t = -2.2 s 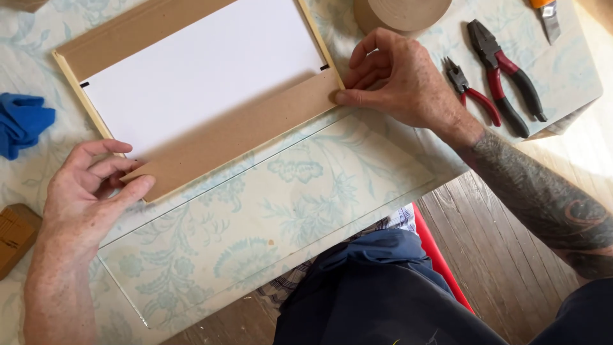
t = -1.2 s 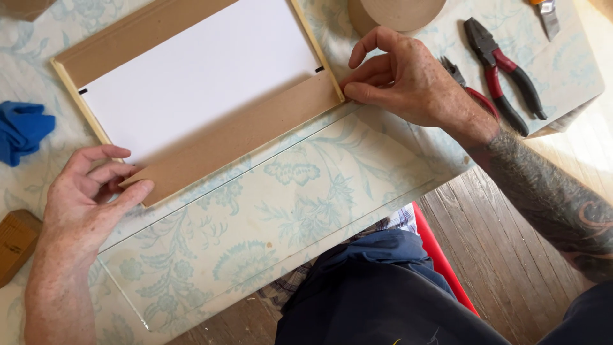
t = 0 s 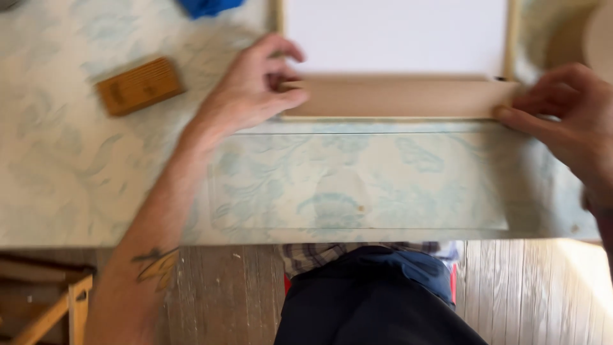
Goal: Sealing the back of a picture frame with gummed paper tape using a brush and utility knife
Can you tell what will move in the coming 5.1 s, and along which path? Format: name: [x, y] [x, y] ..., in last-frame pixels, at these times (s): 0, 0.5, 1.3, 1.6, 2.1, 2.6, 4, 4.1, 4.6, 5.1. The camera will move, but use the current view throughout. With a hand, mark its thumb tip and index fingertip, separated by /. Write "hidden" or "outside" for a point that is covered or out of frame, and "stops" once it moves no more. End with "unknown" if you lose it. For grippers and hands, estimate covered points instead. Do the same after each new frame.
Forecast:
strip of brown gummed paper tape: [398, 99] [420, 95] [399, 99] [398, 100] [400, 101] [399, 94] [394, 89] [396, 89] [401, 90] [408, 94]
left hand: [306, 98]/[304, 65] [303, 99]/[304, 70] [302, 109]/[304, 68] [302, 111]/[303, 68] [304, 115]/[298, 68] [264, 108]/[288, 115] [284, 104]/[292, 110] [288, 103]/[292, 113] [298, 112]/[315, 107] [325, 116]/[336, 107]
right hand: [502, 113]/[535, 94] [532, 107]/[532, 100] [508, 115]/[542, 91] [507, 115]/[540, 90] [504, 116]/[539, 96] [393, 147]/[399, 151] [327, 118]/[329, 124] [327, 117]/[329, 123] [342, 171]/[338, 157] [356, 152]/[357, 136]

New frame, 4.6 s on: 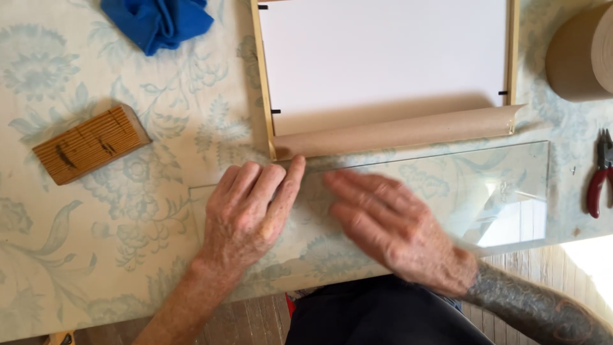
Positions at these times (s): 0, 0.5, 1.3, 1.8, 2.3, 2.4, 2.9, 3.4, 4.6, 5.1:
strip of brown gummed paper tape: [395, 133] [410, 127] [427, 124] [436, 125] [445, 125] [448, 123] [452, 124] [451, 128] [421, 160] [421, 160]
left hand: [280, 167]/[298, 157] [311, 167]/[322, 153] [356, 164]/[364, 147] [381, 170]/[383, 147] [395, 171]/[391, 144] [398, 170]/[393, 145] [418, 171]/[416, 143] [412, 180]/[428, 144] [290, 206]/[270, 174] outside
right hand: [336, 216]/[330, 205] [349, 200]/[349, 181] [388, 201]/[395, 174] [392, 215]/[399, 177] [430, 200]/[440, 168] [433, 202]/[444, 169] [439, 204]/[456, 170] [490, 191]/[514, 154] [521, 182]/[532, 149] outside

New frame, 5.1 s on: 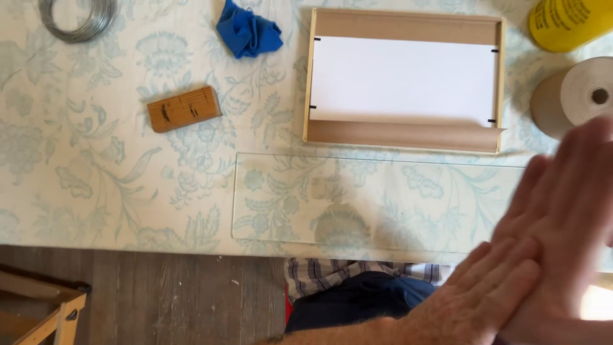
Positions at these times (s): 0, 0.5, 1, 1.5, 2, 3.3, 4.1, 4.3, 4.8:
strip of brown gummed paper tape: [403, 136] [403, 136] [394, 134] [391, 132] [391, 131] [403, 128] [387, 137] [390, 135] [391, 133]
left hand: [535, 344]/[541, 238] [455, 340]/[482, 265] [305, 143]/[296, 137] [308, 142]/[300, 138] [295, 133]/[290, 141] [304, 142]/[305, 126] [301, 137]/[303, 142] [302, 137]/[304, 141] [302, 138]/[303, 135]
right hand: outside [535, 186]/[496, 104] [486, 154]/[491, 148] [413, 147]/[416, 142] [344, 146]/[338, 135] [352, 144]/[349, 136] [476, 161]/[475, 148] [446, 153]/[439, 144] [440, 148]/[431, 147]

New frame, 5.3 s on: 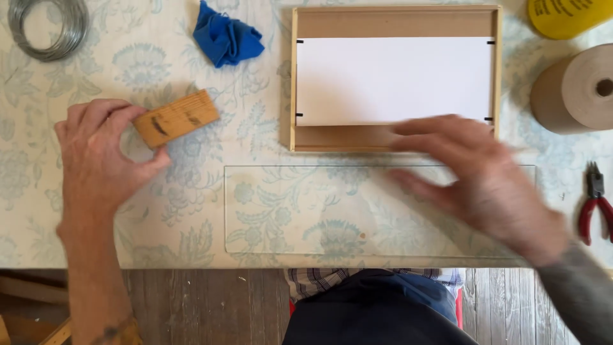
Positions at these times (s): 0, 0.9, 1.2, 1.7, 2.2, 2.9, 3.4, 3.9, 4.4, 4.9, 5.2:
small wooden block: [176, 118] [399, 132] [329, 130] [338, 130] [415, 136] [318, 138] [346, 155] [432, 156] [349, 165] [204, 166] [144, 149]
left hand: [171, 158]/[152, 122] [320, 178]/[300, 148] [321, 176]/[300, 148] [318, 172]/[292, 149] [324, 164]/[296, 150] [293, 172]/[288, 150] [271, 131]/[290, 112] [266, 148]/[294, 119] [262, 143]/[287, 122] [328, 262]/[336, 235] [359, 220]/[360, 211]
right hand: [393, 187]/[390, 152] [403, 154]/[386, 128] [334, 152]/[319, 126] [339, 151]/[323, 124] [431, 154]/[418, 128] [331, 155]/[313, 126] [359, 170]/[328, 149] [449, 182]/[425, 154] [379, 185]/[358, 161] [207, 165]/[197, 158] [165, 160]/[130, 127]

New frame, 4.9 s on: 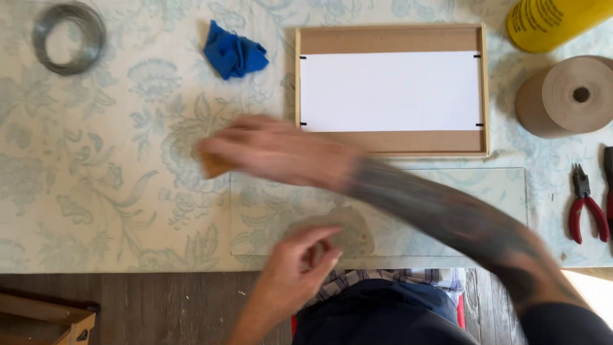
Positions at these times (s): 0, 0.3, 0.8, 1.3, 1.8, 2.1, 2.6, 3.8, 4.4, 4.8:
wooden picture frame with white backing: [391, 91] [391, 91] [389, 90] [418, 69] [391, 59] [398, 69] stops
strip of brown gummed paper tape: [393, 144] [393, 144] [394, 146] [355, 83] [342, 55] [346, 66] stops
small wooden block: [218, 161] [162, 147] stops
roll of brown paper tape: [566, 97] [566, 97] [566, 97] [566, 97] [566, 97] [566, 97] [580, 94] [421, 133] [427, 137] [429, 137]
left hand: [337, 252]/[344, 228] [367, 212]/[367, 205] [428, 171]/[410, 168] [366, 107]/[334, 90] [350, 78]/[320, 64] [393, 81]/[362, 46] [601, 137]/outside [333, 148]/[329, 135] stops
right hand: [225, 155]/[213, 151] [182, 154]/[151, 122] [394, 29]/[395, 7] [492, 94]/[529, 37] [455, 76]/[473, 48] [506, 110]/[520, 73] outside [417, 162]/[432, 107] [422, 162]/[436, 110] [423, 162]/[437, 111]

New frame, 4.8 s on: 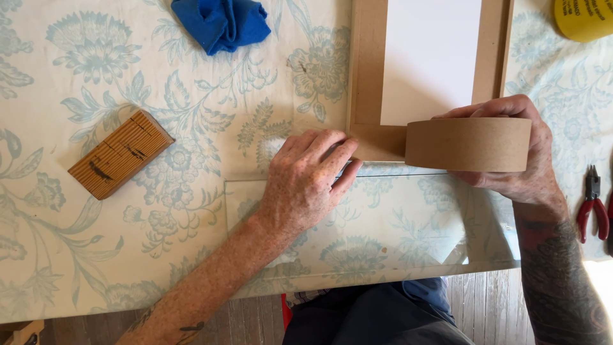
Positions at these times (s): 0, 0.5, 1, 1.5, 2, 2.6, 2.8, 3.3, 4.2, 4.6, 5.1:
roll of brown paper tape: [467, 145] [469, 147] [469, 148] [469, 147] [469, 149] [467, 150] [465, 149] [470, 153] [564, 148] [560, 147] [543, 150]
right hand: [462, 177]/[483, 116] [467, 180]/[484, 120] [469, 183]/[485, 119] [470, 182]/[486, 119] [469, 181]/[484, 119] [471, 183]/[482, 120] [468, 182]/[482, 120] [482, 185]/[485, 126] [557, 179]/[580, 126] [555, 178]/[576, 126] [543, 176]/[556, 127]

